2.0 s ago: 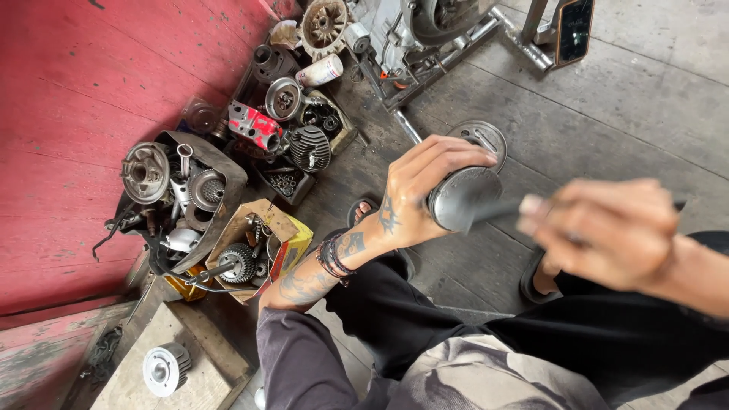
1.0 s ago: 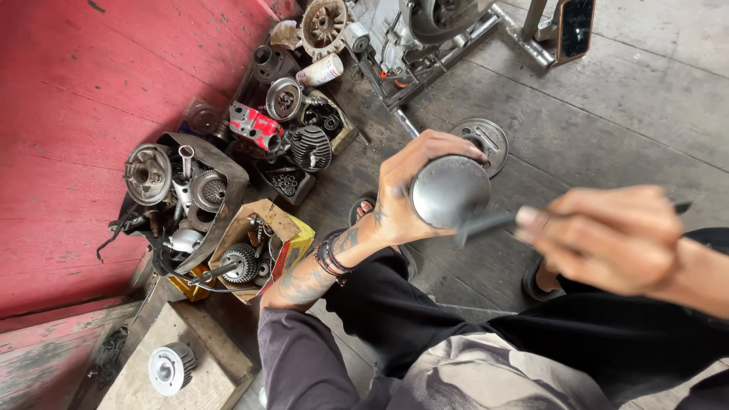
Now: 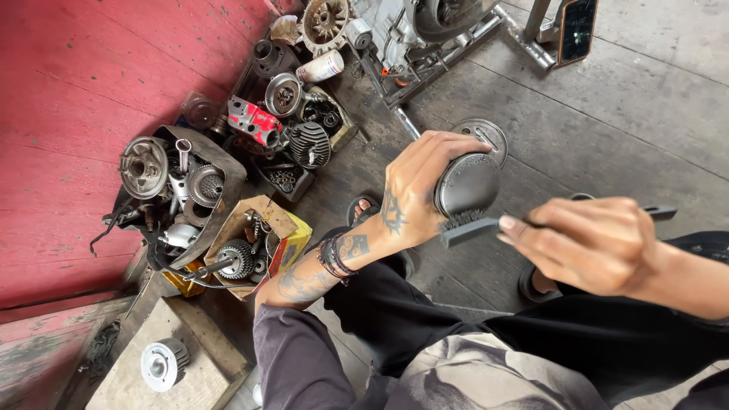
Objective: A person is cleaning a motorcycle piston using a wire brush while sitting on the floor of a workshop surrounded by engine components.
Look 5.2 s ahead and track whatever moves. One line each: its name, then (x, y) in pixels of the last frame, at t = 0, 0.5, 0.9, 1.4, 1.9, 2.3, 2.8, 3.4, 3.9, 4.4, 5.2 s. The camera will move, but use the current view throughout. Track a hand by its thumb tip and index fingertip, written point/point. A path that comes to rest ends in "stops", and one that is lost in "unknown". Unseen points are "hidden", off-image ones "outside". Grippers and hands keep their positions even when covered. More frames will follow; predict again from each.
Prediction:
silver motorcycle piston: (466, 187) (457, 181) (463, 175) (459, 179) (458, 177) (490, 189) (499, 200) (497, 192) (502, 186) (502, 187) (493, 192)
black-handled wire brush: (496, 225) (509, 202) (523, 182) (534, 194) (539, 196) (577, 174) (568, 182) (519, 215) (537, 203) (533, 194) (544, 182)
left hand: (498, 204)/(485, 148) (483, 169)/(478, 133) (486, 163)/(482, 140) (487, 168)/(478, 141) (485, 167)/(472, 138) (504, 171)/(510, 146) (508, 171)/(528, 158) (496, 166)/(516, 144) (510, 182)/(530, 133) (506, 183)/(523, 148) (505, 184)/(516, 152)
right hand: (516, 217)/(527, 221) (525, 203)/(528, 201) (540, 191)/(537, 181) (538, 210)/(546, 188) (543, 214)/(558, 194) (582, 177)/(590, 168) (572, 182)/(575, 186) (548, 193)/(537, 198) (561, 187)/(555, 199) (548, 195)/(546, 195) (555, 182)/(563, 173)

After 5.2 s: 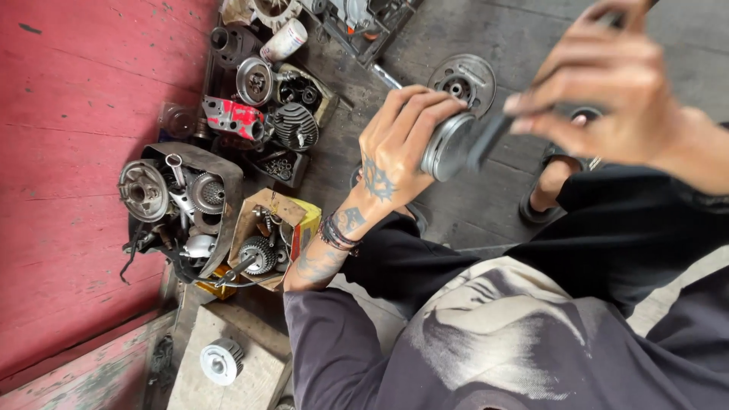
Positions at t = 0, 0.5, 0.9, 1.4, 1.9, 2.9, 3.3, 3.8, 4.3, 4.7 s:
silver motorcycle piston: (449, 146) (442, 134) (459, 130) (457, 141) (457, 150) (446, 143) (447, 142) (451, 154) (434, 140) (437, 130)
black-handled wire brush: (502, 120) (507, 132) (511, 111) (509, 129) (511, 146) (515, 118) (495, 152) (508, 158) (522, 120) (501, 149)
left hand: (462, 133)/(461, 98) (470, 175)/(452, 98) (465, 171)/(454, 94) (466, 169)/(468, 102) (461, 157)/(468, 115) (464, 158)/(450, 102) (461, 155)/(455, 106) (467, 170)/(459, 115) (464, 153)/(421, 101) (472, 167)/(420, 92)
right hand: (514, 116)/(520, 106) (517, 120)/(531, 120) (520, 113)/(532, 115) (526, 128)/(535, 127) (529, 127)/(538, 131) (522, 115)/(530, 123) (514, 142)/(517, 139) (517, 138)/(533, 139) (527, 130)/(535, 123) (513, 146)/(518, 140)

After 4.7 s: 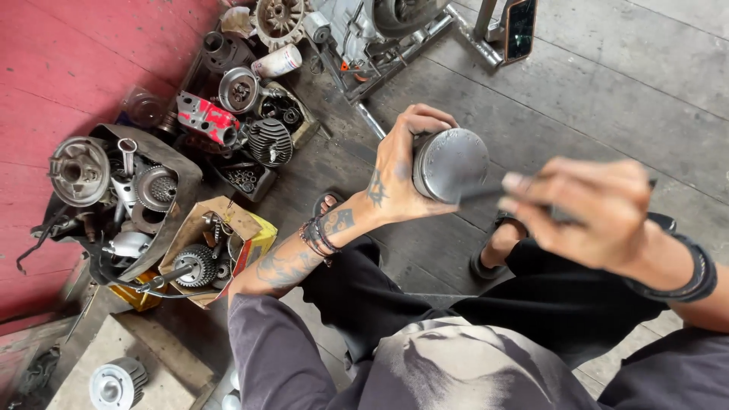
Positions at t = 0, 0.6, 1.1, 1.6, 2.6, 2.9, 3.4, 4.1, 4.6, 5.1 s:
silver motorcycle piston: (450, 165) (456, 177) (458, 179) (456, 183) (452, 185) (448, 174) (447, 175) (462, 181) (458, 183) (456, 197)
black-handled wire brush: (501, 191) (522, 173) (521, 176) (523, 180) (534, 168) (533, 176) (537, 176) (511, 199) (515, 210) (510, 208)
left hand: (472, 204)/(444, 129) (472, 178)/(459, 145) (466, 187)/(467, 147) (463, 184)/(464, 151) (468, 207)/(460, 144) (464, 208)/(456, 132) (464, 215)/(456, 136) (463, 213)/(468, 138) (456, 219)/(476, 142) (450, 241)/(485, 142)
right hand: (511, 192)/(518, 186) (525, 186)/(530, 175) (530, 184)/(533, 174) (522, 199)/(529, 187) (539, 178)/(547, 169) (542, 186)/(551, 175) (549, 185)/(554, 175) (529, 198)/(532, 193) (531, 205)/(536, 203) (522, 215)/(526, 206)

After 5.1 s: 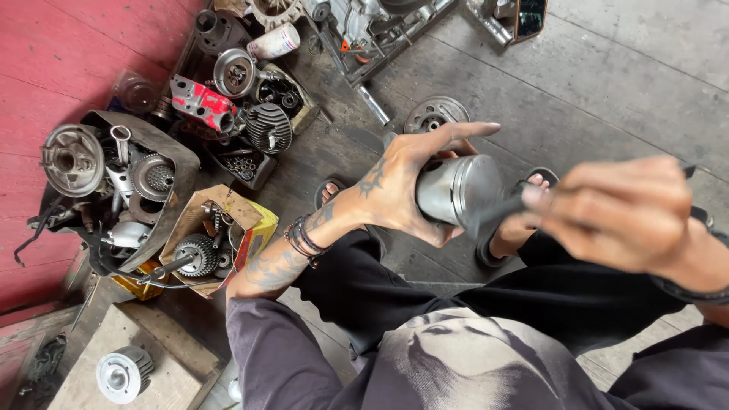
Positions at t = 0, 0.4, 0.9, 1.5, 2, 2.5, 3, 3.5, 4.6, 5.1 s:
silver motorcycle piston: (459, 191) (459, 201) (457, 196) (459, 197) (466, 191) (439, 131) (391, 121) (402, 135) (421, 151) (429, 155)
black-handled wire brush: (517, 203) (511, 225) (505, 225) (519, 222) (525, 200) (565, 148) (515, 73) (477, 53) (487, 93) (497, 95)
left hand: (451, 237)/(492, 131) (452, 239)/(492, 132) (451, 244)/(488, 131) (447, 226)/(484, 146) (451, 216)/(487, 144) (463, 170)/(454, 91) (344, 117)/(400, 78) (341, 154)/(386, 98) (469, 177)/(400, 103) (473, 187)/(410, 103)
right hand: (530, 210)/(535, 201) (535, 211)/(534, 202) (529, 217)/(528, 211) (542, 220)/(541, 211) (553, 203)/(549, 192) (585, 179)/(591, 138) (542, 89)/(531, 69) (419, 91)/(466, 66) (440, 138)/(485, 102) (448, 146)/(490, 112)

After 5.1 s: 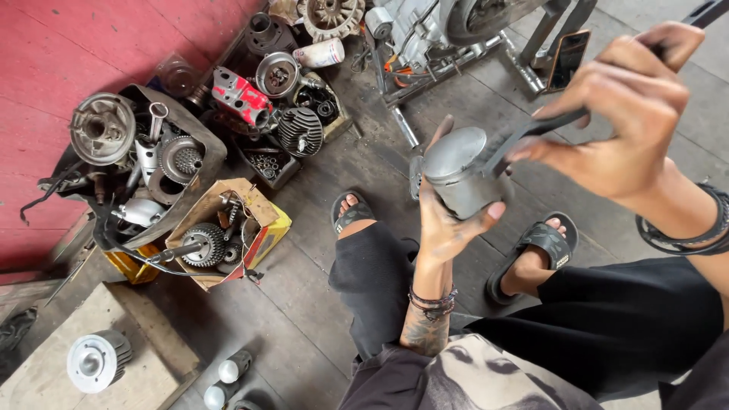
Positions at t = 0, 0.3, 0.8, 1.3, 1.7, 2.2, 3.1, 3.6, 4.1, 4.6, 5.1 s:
silver motorcycle piston: (464, 173) (461, 183) (469, 184) (456, 208) (458, 194) (461, 199) (464, 186) (462, 176) (462, 172) (459, 165) (464, 165)
black-handled wire brush: (547, 123) (545, 121) (537, 132) (543, 127) (543, 149) (538, 128) (548, 143) (542, 151) (542, 153) (540, 154) (539, 148)
left hand: (505, 210)/(450, 123) (489, 226)/(455, 122) (483, 225)/(461, 121) (465, 246)/(463, 119) (474, 234)/(450, 119) (474, 238)/(466, 120) (492, 228)/(450, 123) (502, 213)/(435, 129) (504, 196)/(417, 135) (500, 189)/(411, 138) (506, 191)/(423, 133)
right hand: (491, 164)/(535, 138) (498, 165)/(536, 133) (484, 180)/(518, 145) (505, 151)/(528, 143) (495, 180)/(524, 152) (508, 146)/(524, 139) (507, 166)/(530, 146) (496, 177)/(533, 149) (489, 176)/(542, 151) (480, 175)/(541, 150) (484, 174)/(534, 146)

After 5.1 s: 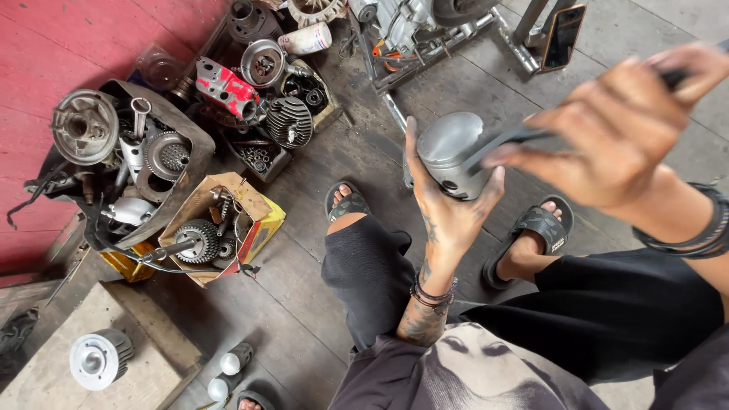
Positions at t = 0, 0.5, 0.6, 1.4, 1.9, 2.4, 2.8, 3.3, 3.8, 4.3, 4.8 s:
silver motorcycle piston: (454, 155) (461, 164) (462, 163) (446, 176) (443, 197) (444, 201) (473, 204) (442, 206) (453, 206) (479, 176) (472, 191)
black-handled wire brush: (531, 134) (527, 141) (541, 122) (543, 108) (563, 110) (546, 134) (552, 133) (564, 142) (570, 140) (613, 109) (565, 157)
left hand: (499, 180)/(411, 123) (502, 197)/(437, 116) (501, 196)/(436, 116) (425, 195)/(484, 115) (408, 211)/(504, 125) (399, 207)/(485, 156) (428, 215)/(506, 163) (392, 204)/(496, 157) (422, 222)/(507, 130) (472, 212)/(460, 148) (500, 225)/(474, 160)
right hand: (475, 164)/(526, 133) (468, 168)/(521, 141) (479, 155)/(537, 129) (493, 141)/(531, 119) (539, 127)/(551, 116) (502, 180)/(538, 145) (500, 185)/(546, 151) (518, 191)/(563, 151) (534, 180)/(570, 144) (575, 142)/(604, 109) (513, 193)/(562, 166)

